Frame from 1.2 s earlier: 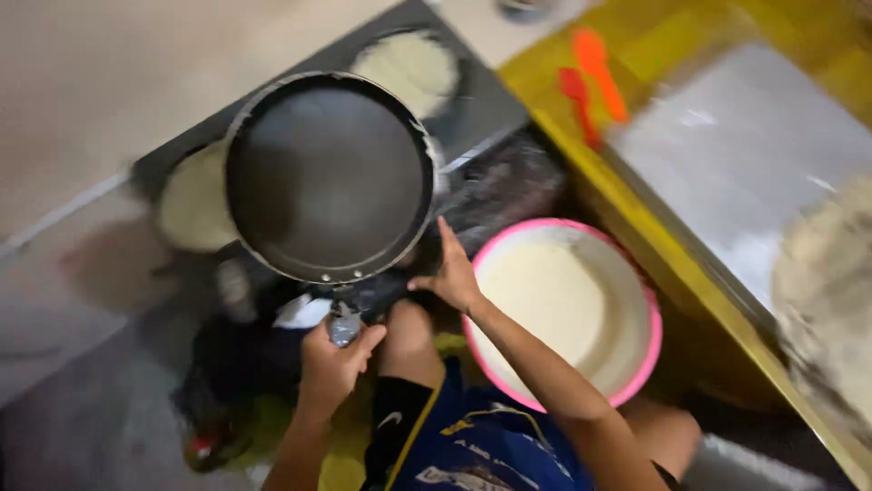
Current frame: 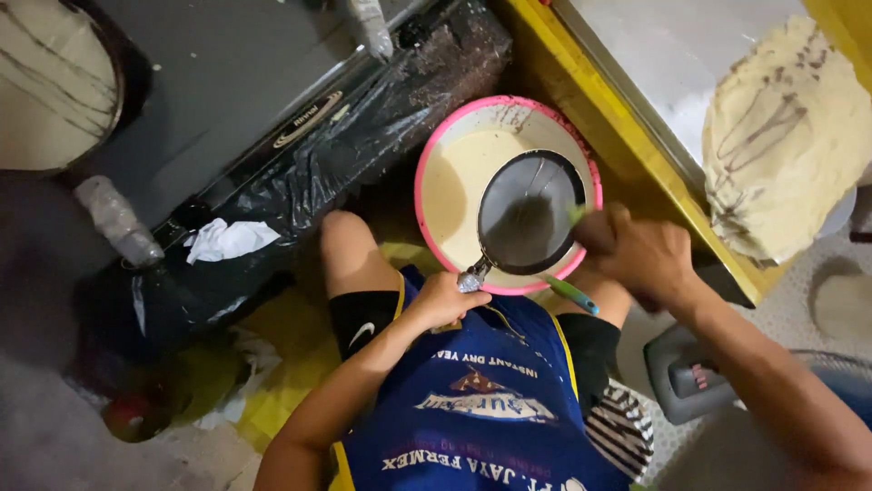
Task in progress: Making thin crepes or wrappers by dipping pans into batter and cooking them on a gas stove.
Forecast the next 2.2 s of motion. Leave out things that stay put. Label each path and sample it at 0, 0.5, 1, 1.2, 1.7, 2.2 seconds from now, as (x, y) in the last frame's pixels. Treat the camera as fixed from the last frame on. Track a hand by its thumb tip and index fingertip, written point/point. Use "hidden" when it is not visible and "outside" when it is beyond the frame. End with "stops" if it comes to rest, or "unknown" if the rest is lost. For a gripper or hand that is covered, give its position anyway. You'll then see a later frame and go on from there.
empty black frying pan with foil-wrapped handle: (531, 214) (223, 116) (247, 122) (375, 74) (591, 195) (687, 412)
chocolate squeeze bottle with green cap: (609, 248) (416, 133) (388, 132) (376, 131) (347, 129) (347, 129)
small red spatula: outside outside outside outside (654, 261) (674, 471)
left hand: (489, 301)/(470, 305) (316, 263)/(301, 279) (346, 259)/(345, 270) (406, 214)/(386, 212) (527, 270)/(513, 275) (602, 418)/(580, 406)
right hand: (595, 264)/(609, 214) (411, 168)/(424, 136) (518, 15)/outside outside (636, 292)/(645, 273) (637, 487)/(653, 478)

